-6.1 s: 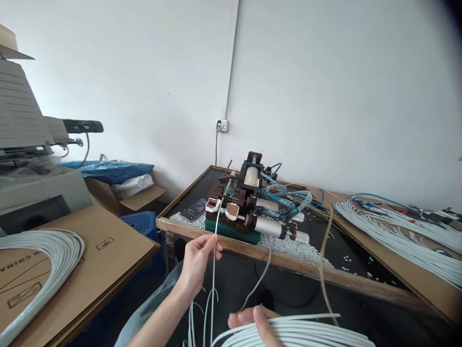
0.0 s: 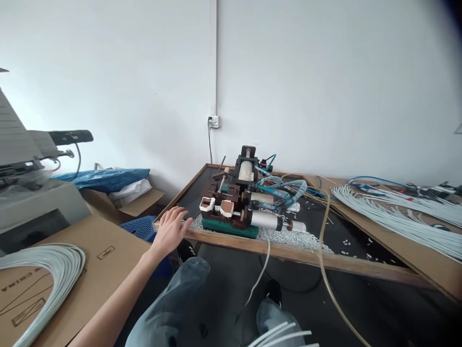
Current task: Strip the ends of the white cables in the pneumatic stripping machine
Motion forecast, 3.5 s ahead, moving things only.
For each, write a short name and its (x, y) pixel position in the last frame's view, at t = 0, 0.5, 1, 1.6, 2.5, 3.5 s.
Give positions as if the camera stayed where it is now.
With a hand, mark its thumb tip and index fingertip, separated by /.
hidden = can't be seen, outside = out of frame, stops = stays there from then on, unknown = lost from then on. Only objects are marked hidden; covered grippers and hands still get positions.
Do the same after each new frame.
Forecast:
single white cable: hidden hidden (216, 277) (215, 258) (214, 261) (198, 274)
left hand: (190, 219)/(190, 215) (245, 337)/outside (218, 244)/(218, 256) (218, 222)/(218, 230) (206, 218)/(210, 221) (185, 223)/(188, 214)

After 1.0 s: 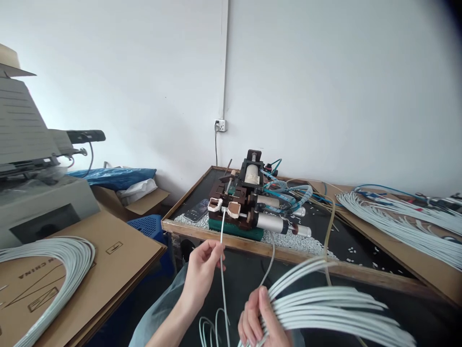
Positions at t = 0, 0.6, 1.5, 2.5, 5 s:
bundle of white cables: hidden (284, 286) (288, 287) hidden outside
single white cable: (222, 275) (221, 257) (221, 260) (203, 273) hidden
left hand: (226, 243)/(225, 254) (226, 222)/(225, 229) (213, 217)/(217, 221) (192, 222)/(195, 214) outside

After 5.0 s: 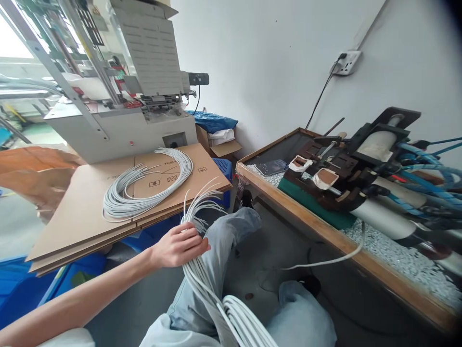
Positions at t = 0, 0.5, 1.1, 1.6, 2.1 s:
bundle of white cables: (227, 313) (275, 291) (296, 289) (316, 288) (291, 275)
left hand: (204, 245)/(209, 248) (214, 236)/(228, 235) (202, 246)/(219, 240) (208, 242)/(222, 238) (318, 267)/(305, 269)

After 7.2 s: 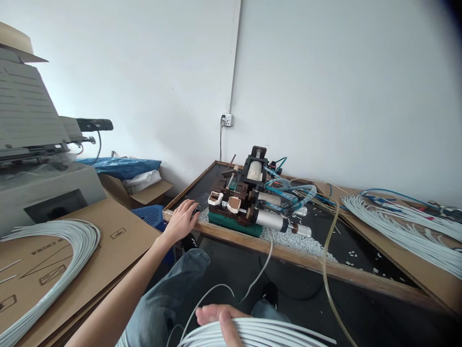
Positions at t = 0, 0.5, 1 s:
left hand: (198, 212)/(199, 204) (202, 215)/(206, 215) (237, 270)/(238, 282)

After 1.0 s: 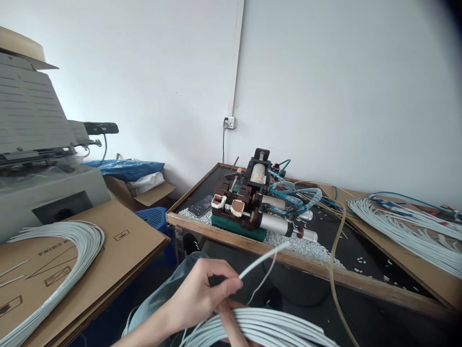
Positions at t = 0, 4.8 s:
left hand: (242, 276)/(242, 288) (226, 218)/(229, 225)

